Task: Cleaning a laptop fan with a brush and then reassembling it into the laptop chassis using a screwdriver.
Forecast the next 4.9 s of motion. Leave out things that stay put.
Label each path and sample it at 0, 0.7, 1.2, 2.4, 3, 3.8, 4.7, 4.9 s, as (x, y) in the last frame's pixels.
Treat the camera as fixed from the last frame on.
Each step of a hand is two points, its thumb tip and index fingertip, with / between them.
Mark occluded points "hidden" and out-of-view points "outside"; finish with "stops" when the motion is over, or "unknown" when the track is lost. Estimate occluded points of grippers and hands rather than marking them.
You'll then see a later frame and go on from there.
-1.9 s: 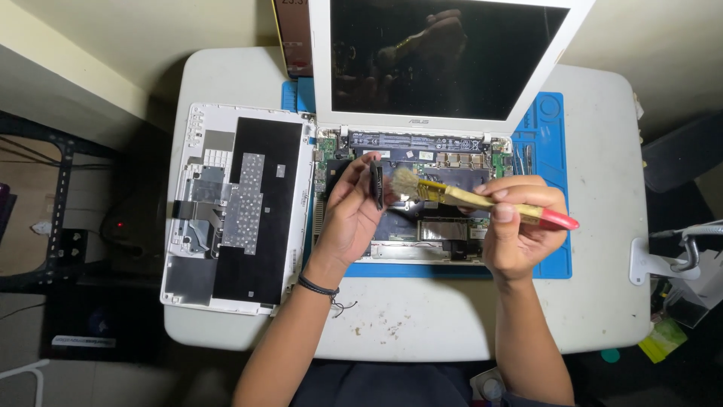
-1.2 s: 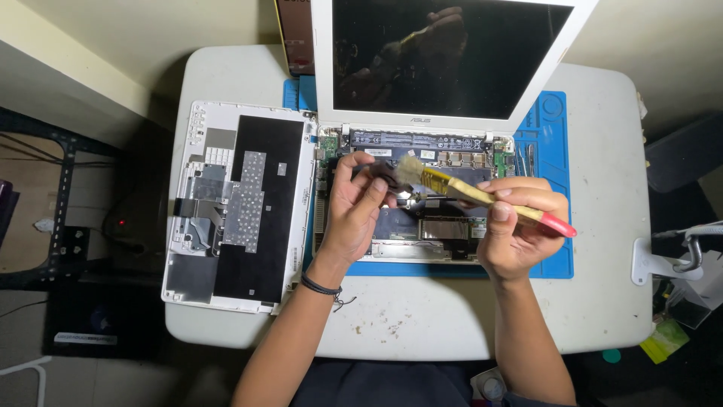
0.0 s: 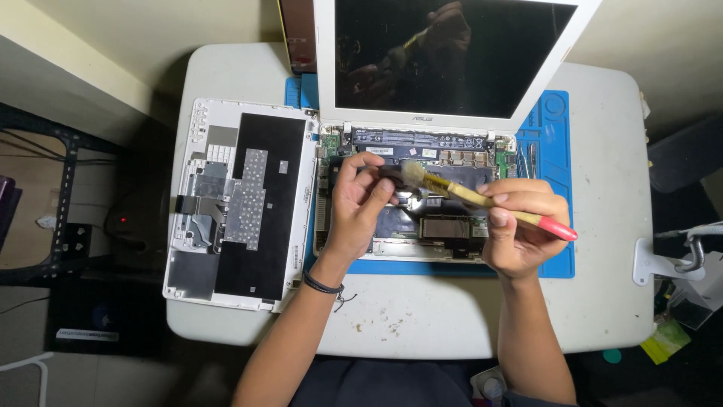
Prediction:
wooden brush with red tip: (483, 201) (447, 209) (463, 198) (476, 192) (489, 203) (463, 220) (469, 216) (481, 205)
small black laptop fan: (391, 174) (401, 167) (400, 168) (393, 172) (392, 184) (390, 194) (389, 194) (390, 183)
left hand: (389, 182)/(377, 165) (376, 173)/(372, 170) (384, 176)/(378, 173) (386, 181)/(402, 155) (384, 179)/(395, 176) (386, 191)/(395, 180) (384, 193)/(398, 177) (388, 194)/(404, 161)
right hand: (499, 206)/(501, 205) (452, 209)/(454, 216) (471, 203)/(469, 206) (488, 194)/(490, 191) (498, 195)/(498, 201) (467, 215)/(467, 221) (475, 213)/(478, 218) (498, 208)/(495, 205)

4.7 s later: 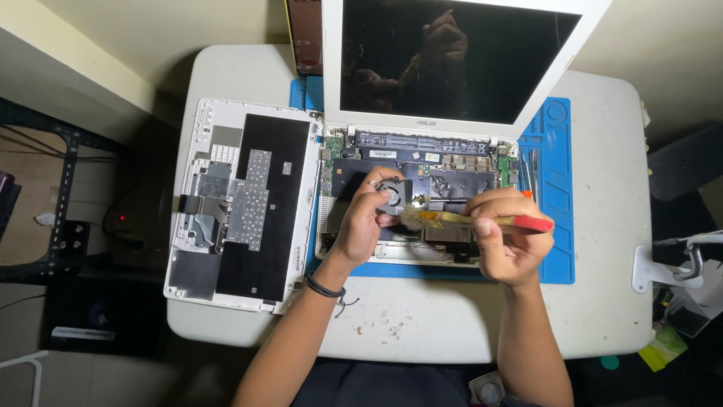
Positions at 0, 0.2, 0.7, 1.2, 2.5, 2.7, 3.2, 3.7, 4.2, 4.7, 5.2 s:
wooden brush with red tip: (472, 220) (485, 209) (460, 210) (471, 210) (477, 204) (467, 209) (473, 206) (515, 203) (467, 212) (495, 204) (478, 213)
small black laptop fan: (393, 197) (394, 186) (401, 184) (400, 188) (410, 181) (411, 182) (413, 182) (406, 176) (402, 181) (397, 186) (395, 190)
left hand: (388, 196)/(402, 180) (392, 197)/(408, 164) (384, 184)/(411, 156) (381, 190)/(415, 187) (413, 204)/(400, 151) (412, 203)/(392, 144) (412, 202)/(397, 147) (406, 196)/(393, 157) (404, 194)/(396, 179) (402, 188)/(402, 176) (397, 186)/(404, 182)
right hand: (479, 217)/(482, 223) (501, 213)/(499, 210) (468, 212)/(470, 209) (476, 212)/(480, 211) (485, 203)/(488, 206) (472, 205)/(475, 208) (479, 201)/(480, 206) (538, 198)/(541, 203) (484, 214)/(483, 214) (509, 206)/(514, 208) (487, 209)/(493, 215)

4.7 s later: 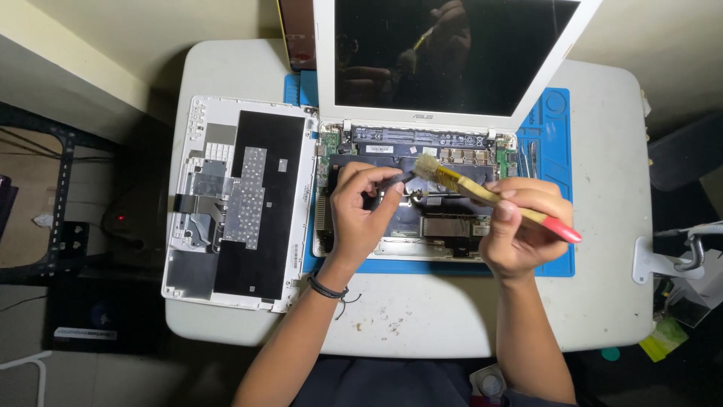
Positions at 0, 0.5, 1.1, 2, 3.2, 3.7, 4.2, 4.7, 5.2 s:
wooden brush with red tip: (493, 199) (475, 209) (483, 215) (493, 202) (482, 203) (463, 195) (469, 190) (457, 200) (498, 186)
small black laptop fan: (393, 182) (392, 186) (392, 186) (392, 185) (399, 181) (406, 175) (404, 176) stops
left hand: (399, 184)/(398, 172) (394, 182)/(400, 178) (395, 184)/(402, 177) (397, 182)/(394, 181) (395, 186)/(397, 189) (396, 189)/(385, 154) (398, 190)/(385, 153) (399, 191)/(382, 153) (387, 186)/(378, 161)
right hand: (508, 200)/(512, 202) (484, 204)/(491, 210) (500, 217)/(504, 217) (510, 202)/(514, 206) (497, 195)/(497, 203) (473, 193)/(475, 194) (472, 192)/(475, 193) (457, 205)/(460, 201) (518, 184)/(516, 188)

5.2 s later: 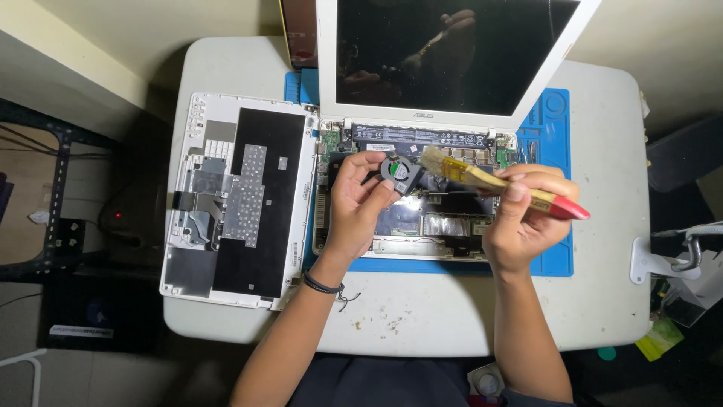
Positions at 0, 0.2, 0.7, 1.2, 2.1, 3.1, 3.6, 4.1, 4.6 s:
wooden brush with red tip: (499, 184) (463, 193) (448, 200) (452, 204) (436, 215) (472, 204) (472, 205) (491, 206) (435, 209)
small black laptop fan: (400, 173) (383, 179) (383, 180) (390, 192) (387, 193) (385, 201) (382, 195) (380, 186) (388, 178)
left hand: (388, 184)/(379, 158) (388, 181)/(387, 152) (367, 177)/(387, 138) (376, 181)/(397, 145) (375, 180)/(398, 149) (369, 181)/(392, 166) (375, 177)/(375, 169) (371, 172)/(375, 144) (368, 171)/(376, 164)
right hand: (519, 182)/(517, 187) (478, 193)/(477, 193) (452, 200)/(456, 199) (460, 204)/(461, 204) (434, 214)/(436, 215) (475, 201)/(480, 207) (478, 203)/(481, 207) (509, 200)/(507, 200) (437, 219)/(438, 214)

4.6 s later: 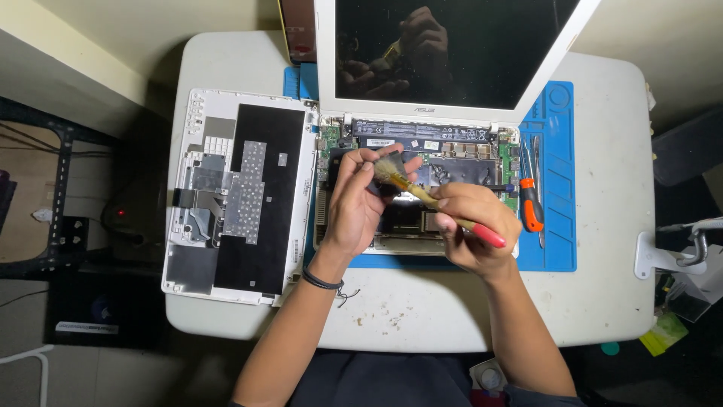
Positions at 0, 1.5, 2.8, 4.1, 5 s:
wooden brush with red tip: (436, 203) (483, 198) (482, 200) (430, 218) (438, 218)
small black laptop fan: (389, 172) (387, 178) (385, 172) (374, 192) (376, 186)
left hand: (369, 165)/(376, 159) (368, 167)/(369, 165) (370, 160)/(392, 147) (368, 169)/(418, 158) (364, 165)/(403, 154)
right hand: (438, 213)/(440, 208) (495, 192)/(498, 198) (497, 196)/(495, 196) (429, 216)/(433, 216) (440, 214)/(443, 217)

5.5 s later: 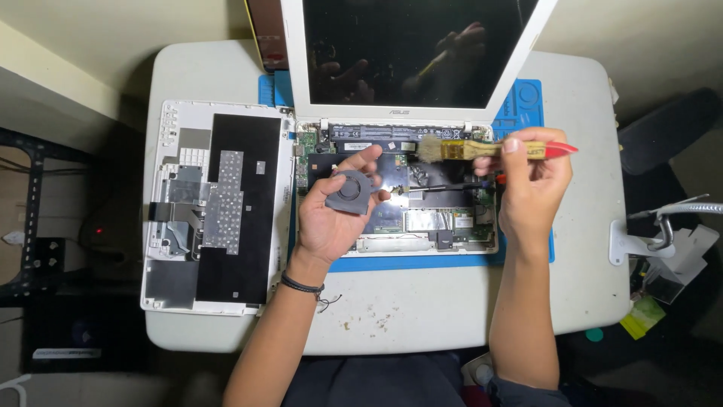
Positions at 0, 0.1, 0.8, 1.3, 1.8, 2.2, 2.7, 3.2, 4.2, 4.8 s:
wooden brush with red tip: (495, 149) (468, 151) (444, 162) (436, 167) stops
small black laptop fan: (350, 191) (348, 193) (352, 186) (352, 189) (351, 194) (337, 203) (320, 207) (316, 212) (327, 208) (324, 211)
left hand: (342, 182)/(374, 148) (342, 183)/(372, 142) (352, 177)/(350, 151) (361, 185)/(336, 174) (373, 191)/(364, 175) (303, 170)/(325, 164) (277, 171)/(310, 164) (278, 170)/(308, 164) (291, 181)/(308, 180) (285, 183)/(306, 182)
right hand: (511, 140)/(515, 139) (489, 143)/(505, 137) (458, 158)/(477, 157) (374, 208)/(370, 179) (361, 215)/(353, 176) (345, 222)/(340, 184) (331, 225)/(328, 187) (325, 232)/(324, 190) (336, 199)/(331, 195) (331, 216)/(327, 199)

